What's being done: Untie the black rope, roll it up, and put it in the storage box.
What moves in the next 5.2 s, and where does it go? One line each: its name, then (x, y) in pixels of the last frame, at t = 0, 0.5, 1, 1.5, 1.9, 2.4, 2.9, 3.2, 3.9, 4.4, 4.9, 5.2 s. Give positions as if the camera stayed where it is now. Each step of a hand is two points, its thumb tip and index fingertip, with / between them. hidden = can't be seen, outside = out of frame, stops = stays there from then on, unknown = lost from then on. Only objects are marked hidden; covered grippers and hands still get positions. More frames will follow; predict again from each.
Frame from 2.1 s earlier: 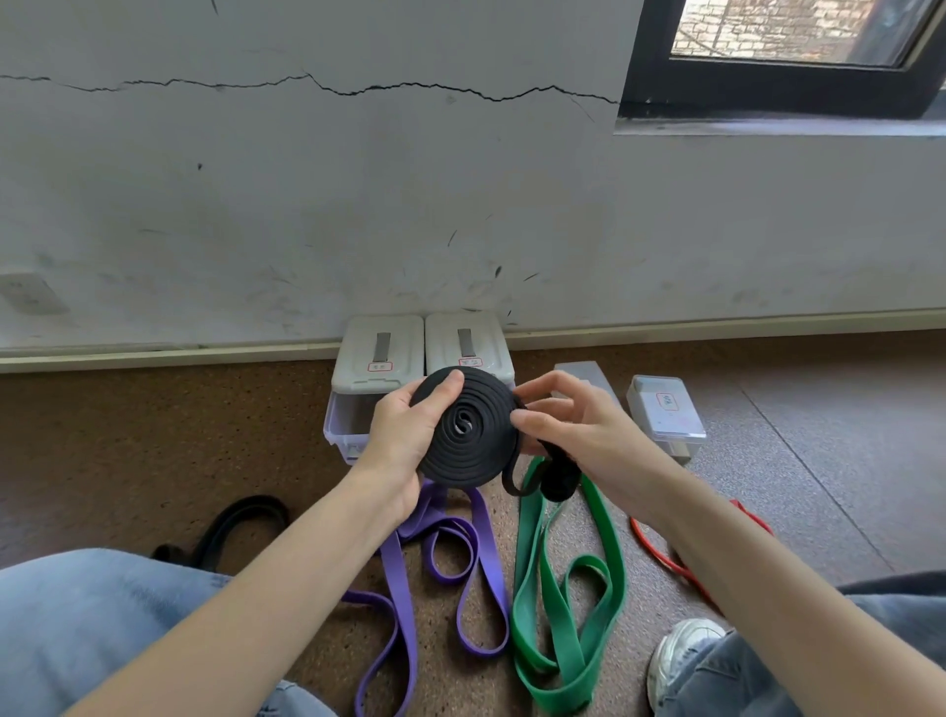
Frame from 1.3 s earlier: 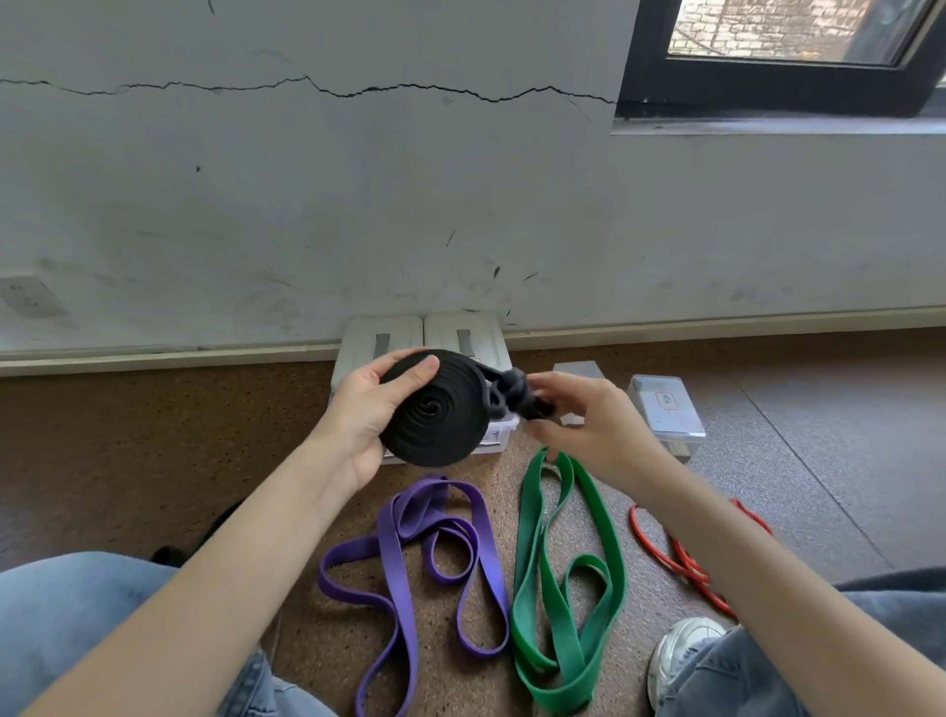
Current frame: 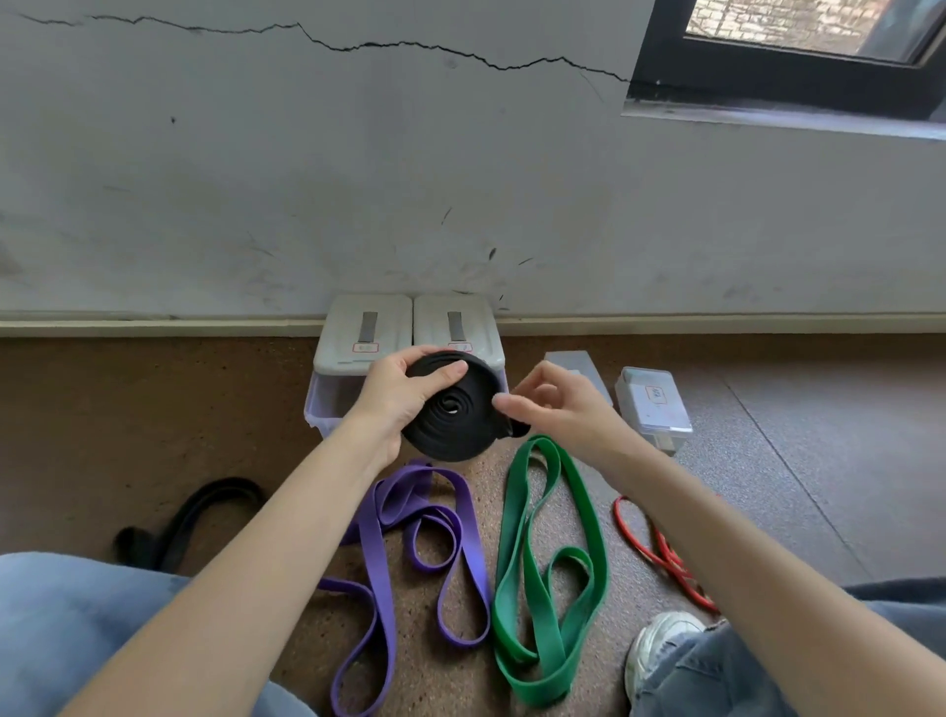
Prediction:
black resistance band: (454, 405) (432, 394) (459, 386) (460, 420) (450, 431) (453, 432) stops
black resistance band: (185, 520) (185, 520) (185, 520) (185, 520) (185, 520) (185, 520) (185, 520) (185, 520) (258, 474) (479, 409) (460, 438) (482, 474)
clear storage box with grey lid: (460, 343) (460, 343) (460, 343) (453, 363) (456, 370) (457, 373) stops
left hand: (463, 361)/(455, 344) (433, 364)/(430, 355) (420, 383)/(415, 375) (440, 418)/(439, 417) (430, 429)/(433, 423) (428, 426)/(433, 421) (313, 506)/(316, 488) (257, 598)/(245, 581) (310, 390)/(308, 393) (457, 324)/(447, 327) (530, 352)/(508, 363) (501, 305)/(492, 318)
right hand: (494, 389)/(507, 397) (468, 397)/(459, 390) (479, 387)/(481, 382) (476, 410)/(475, 411) (471, 427)/(473, 424) (479, 427)/(478, 422) (371, 462)/(361, 464) (296, 544)/(280, 538) (324, 410)/(307, 390) (553, 344)/(552, 330) (551, 353)/(523, 323) (565, 428)/(549, 374)

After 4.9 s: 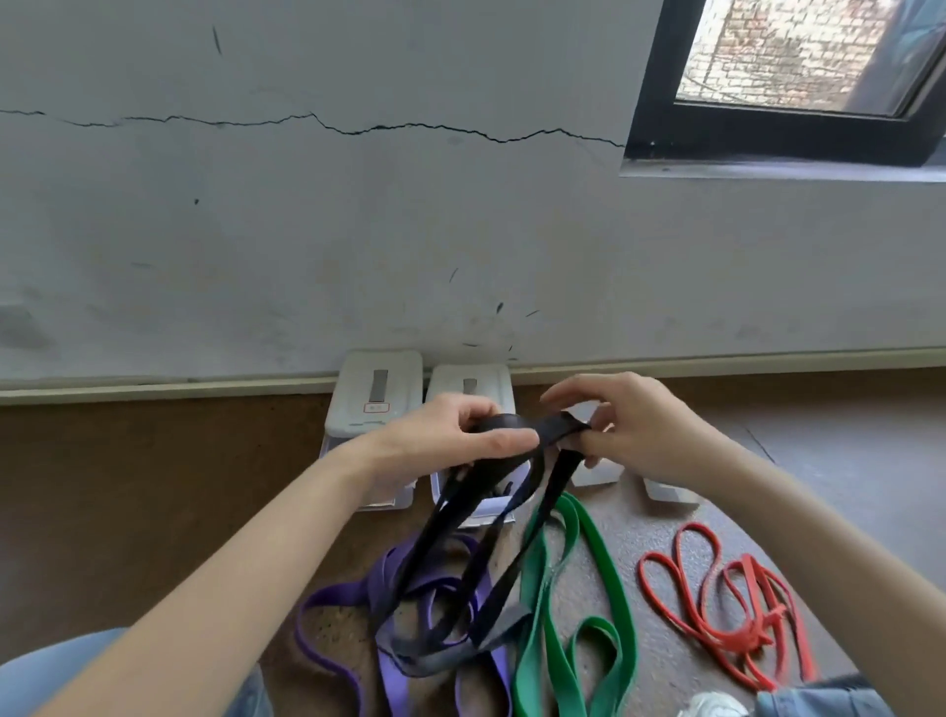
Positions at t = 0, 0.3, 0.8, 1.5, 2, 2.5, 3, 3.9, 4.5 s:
black resistance band: (476, 525) (494, 563) (516, 537) (493, 553) (468, 541) (492, 489) (488, 454) (503, 443) (485, 533)
left hand: (544, 444)/(522, 449) (512, 392)/(504, 405) (576, 474)/(577, 421) (547, 470)/(537, 488) (524, 488)/(523, 482) (510, 468)/(497, 504) (468, 412)/(444, 444) (519, 430)/(468, 468) (490, 525)/(468, 546)
right hand: (565, 434)/(536, 404) (584, 514)/(564, 451) (559, 403)/(544, 371) (553, 416)/(548, 397) (530, 499)/(537, 418) (589, 367)/(595, 386) (623, 325)/(568, 324) (587, 370)/(584, 394) (512, 473)/(517, 489)

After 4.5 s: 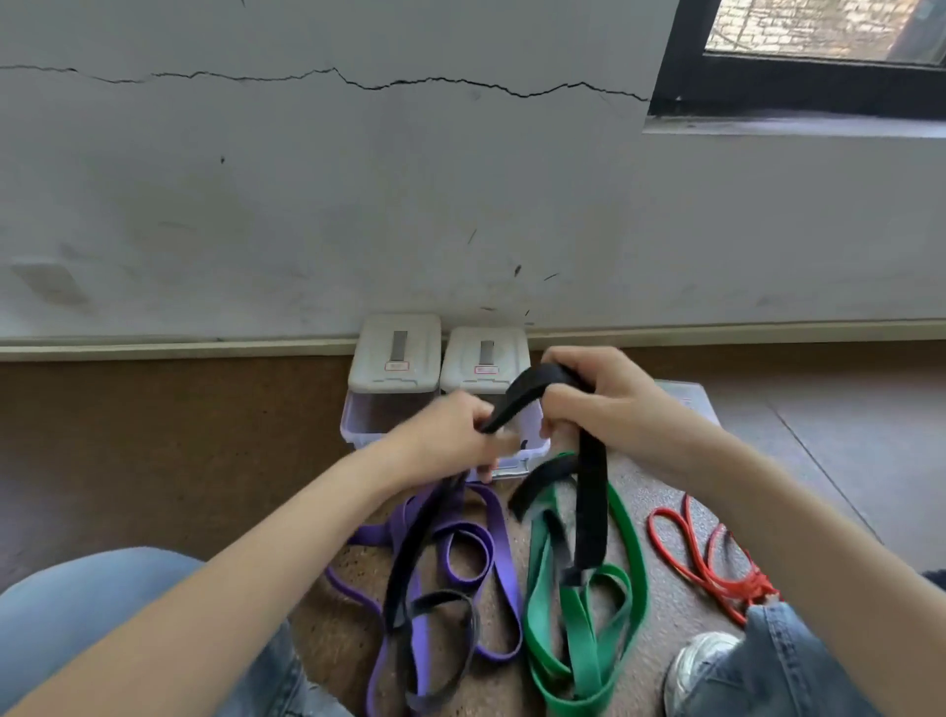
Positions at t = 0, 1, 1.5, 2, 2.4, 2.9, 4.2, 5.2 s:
black resistance band: (503, 473) (514, 440) (501, 478) (544, 482) (619, 508) (594, 498) (618, 484) (605, 490)
left hand: (510, 452)/(490, 467) (493, 407)/(475, 441) (518, 414)/(499, 457) (469, 396)/(470, 424) (478, 454)/(461, 474) (495, 442)/(491, 433) (492, 435)/(470, 396) (524, 476)/(524, 442)
right hand: (533, 397)/(538, 407) (550, 386)/(552, 400) (514, 423)/(516, 430) (524, 469)/(529, 463) (561, 391)/(556, 387) (575, 381)/(567, 372) (596, 353)/(589, 344) (576, 360)/(572, 351)

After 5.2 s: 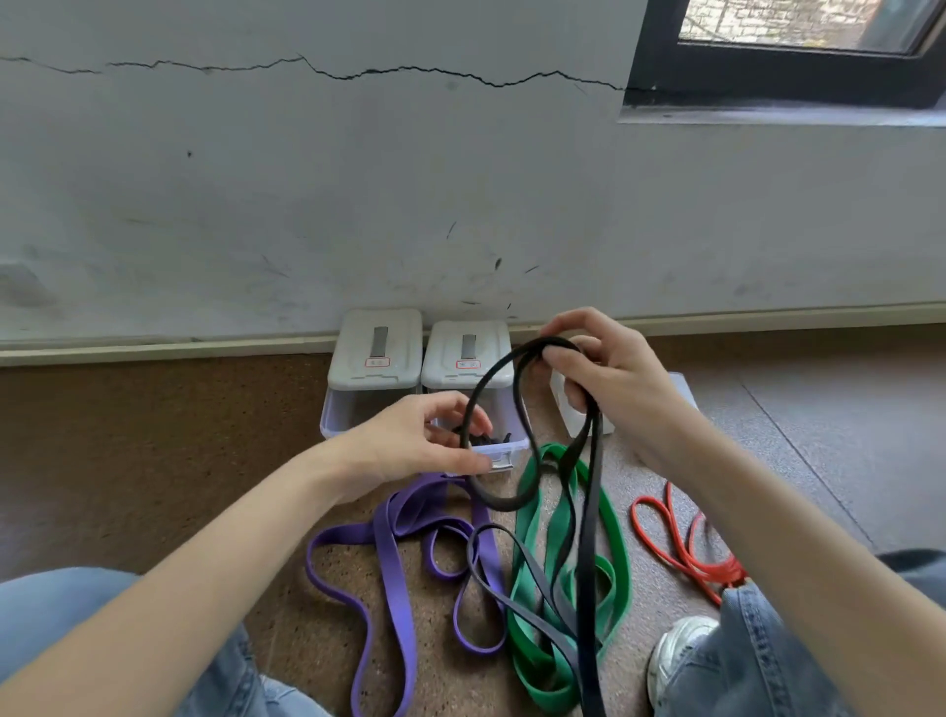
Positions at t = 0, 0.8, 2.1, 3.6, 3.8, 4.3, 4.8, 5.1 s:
black resistance band: (576, 480) (532, 485) (546, 450) (512, 450) (509, 407) (502, 422) (490, 393) (498, 412)
left hand: (496, 469)/(496, 435) (463, 332)/(452, 380) (472, 400)/(479, 408) (481, 420)/(486, 395) (472, 377)/(479, 353) (493, 430)/(494, 406) (492, 401)/(492, 372) (496, 424)/(499, 392)
right hand: (546, 351)/(541, 342) (499, 443)/(505, 387) (459, 450)/(477, 376) (491, 422)/(476, 380) (504, 376)/(523, 354) (493, 405)/(482, 377) (492, 399)/(508, 372) (500, 388)/(484, 357)

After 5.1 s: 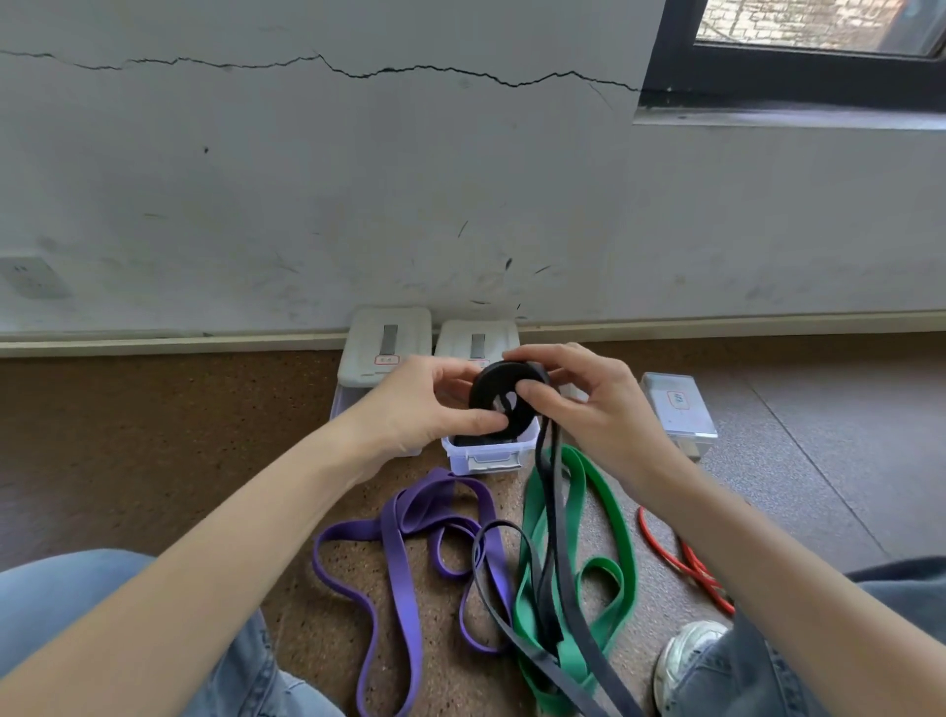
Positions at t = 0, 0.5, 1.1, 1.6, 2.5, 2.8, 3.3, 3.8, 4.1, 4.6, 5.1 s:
black resistance band: (513, 409) (498, 368) (489, 392) (490, 355) (492, 334) (505, 373) (509, 432) (498, 356) (507, 408) (509, 451) (487, 367)
left hand: (511, 421)/(515, 389) (505, 383)/(494, 354) (509, 392)/(505, 361) (472, 334)/(485, 325) (465, 330)/(474, 312) (500, 396)/(494, 365) (502, 416)/(514, 398) (472, 341)/(482, 334) (505, 415)/(514, 392) (504, 438)/(517, 413) (471, 346)/(473, 334)
right hand: (516, 385)/(501, 354) (503, 395)/(523, 381) (503, 402)/(523, 371) (508, 388)/(535, 362) (520, 371)/(528, 361) (534, 381)/(542, 356) (530, 406)/(504, 370) (531, 377)/(545, 345) (548, 401)/(537, 360) (540, 428)/(520, 402) (530, 386)/(541, 350)

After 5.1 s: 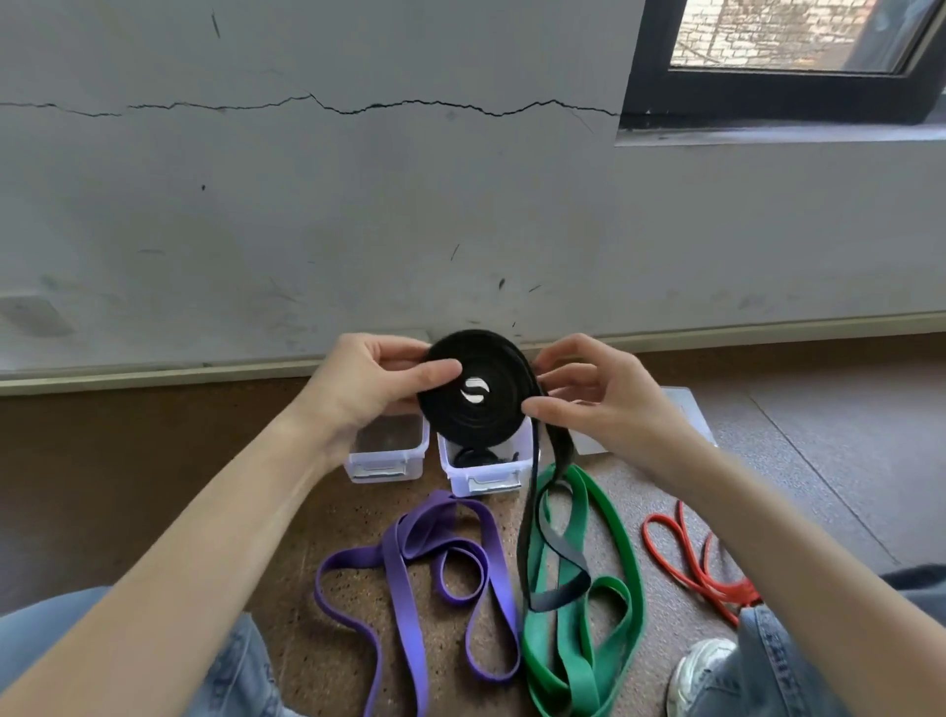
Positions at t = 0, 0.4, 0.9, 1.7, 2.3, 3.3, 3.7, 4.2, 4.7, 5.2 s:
black resistance band: (477, 392) (496, 398) (476, 400) (472, 404) (459, 420) (438, 374) (490, 394) (479, 406) (478, 376) (483, 434)
left hand: (460, 372)/(463, 360) (481, 412)/(481, 380) (471, 359)/(481, 380) (481, 352)/(478, 337) (478, 384)/(480, 344) (427, 328)/(429, 312) (455, 362)/(444, 354) (462, 364)/(456, 352) (457, 354)/(440, 350) (440, 446)/(432, 431)
right hand: (520, 408)/(529, 372) (540, 384)/(541, 370) (522, 392)/(533, 378) (504, 398)/(525, 369) (491, 422)/(480, 367) (486, 426)/(504, 397) (537, 378)/(529, 350) (521, 387)/(507, 356) (459, 407)/(512, 354) (474, 460)/(503, 433)

